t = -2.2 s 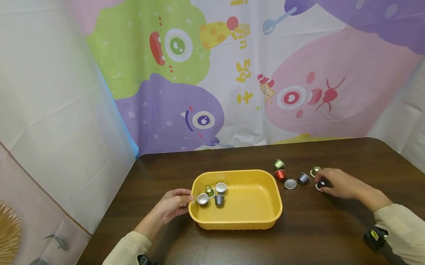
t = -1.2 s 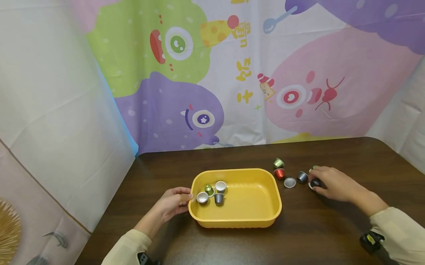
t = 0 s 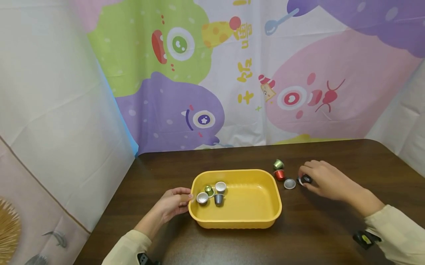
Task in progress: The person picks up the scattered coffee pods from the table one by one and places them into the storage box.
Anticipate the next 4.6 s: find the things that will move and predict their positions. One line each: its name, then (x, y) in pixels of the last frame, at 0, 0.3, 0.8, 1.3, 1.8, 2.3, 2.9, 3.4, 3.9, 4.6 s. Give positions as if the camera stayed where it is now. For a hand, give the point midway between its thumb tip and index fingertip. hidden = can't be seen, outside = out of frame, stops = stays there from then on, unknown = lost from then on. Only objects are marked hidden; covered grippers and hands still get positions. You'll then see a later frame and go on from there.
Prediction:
black coffee pod: (305, 180) (302, 178) (295, 174) (283, 174) (276, 174) (269, 172) (259, 173) (252, 174) (245, 174) (234, 175)
right hand: (295, 179) (292, 177) (286, 175) (274, 175) (269, 175) (263, 174) (252, 174) (246, 175) (239, 175) (229, 175)

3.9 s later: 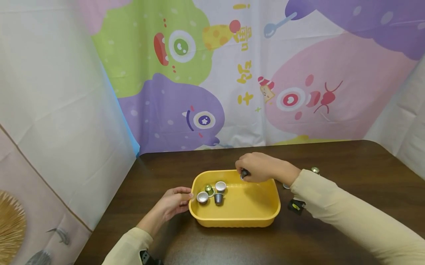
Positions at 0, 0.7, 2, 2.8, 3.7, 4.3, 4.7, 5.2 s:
black coffee pod: (244, 174) (234, 175) (232, 187) stops
right hand: (239, 174) (229, 175) (230, 182) (229, 181) (230, 183) (230, 183) (238, 181) (242, 180)

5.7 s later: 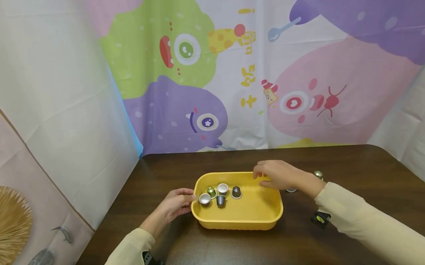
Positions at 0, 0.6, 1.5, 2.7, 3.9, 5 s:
right hand: (253, 179) (268, 172) (281, 183) (281, 191) (279, 188) (280, 182)

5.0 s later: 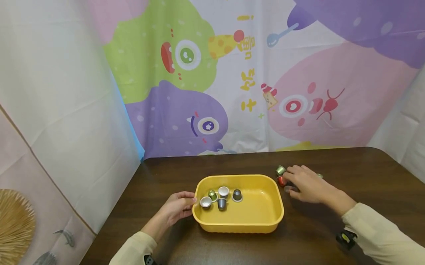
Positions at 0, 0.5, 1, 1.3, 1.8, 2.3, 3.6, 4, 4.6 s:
dark coffee pod with foil lid: (289, 188) (287, 184) (283, 179) (281, 176) (271, 174) (263, 174) (246, 174) (241, 174) (233, 176)
right hand: (280, 184) (279, 181) (275, 177) (273, 175) (263, 173) (255, 173) (240, 173) (236, 174) (229, 177)

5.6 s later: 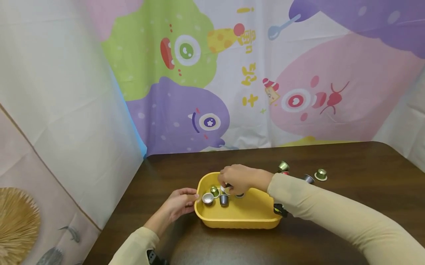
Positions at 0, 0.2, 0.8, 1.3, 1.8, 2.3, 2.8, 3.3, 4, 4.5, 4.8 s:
dark coffee pod with foil lid: (228, 188) (230, 192) (232, 197) stops
right hand: (225, 186) (228, 187) (229, 190) (230, 188) (237, 182) (250, 179) (261, 175) (276, 174) (293, 173) (298, 178) (296, 180)

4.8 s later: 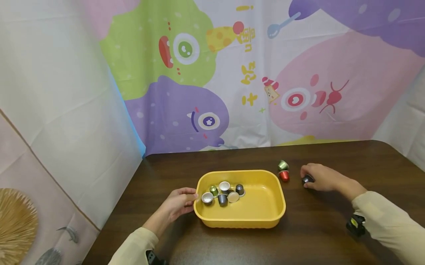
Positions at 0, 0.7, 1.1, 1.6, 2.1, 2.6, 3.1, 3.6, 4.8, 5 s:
blue-gray coffee pod: (307, 180) (306, 180) (304, 179) (300, 176) (296, 173) (290, 172) (288, 171) (284, 170) (268, 170) (264, 170)
right hand: (296, 180) (295, 181) (293, 179) (289, 177) (285, 175) (279, 173) (277, 172) (274, 171) (260, 170) (256, 170)

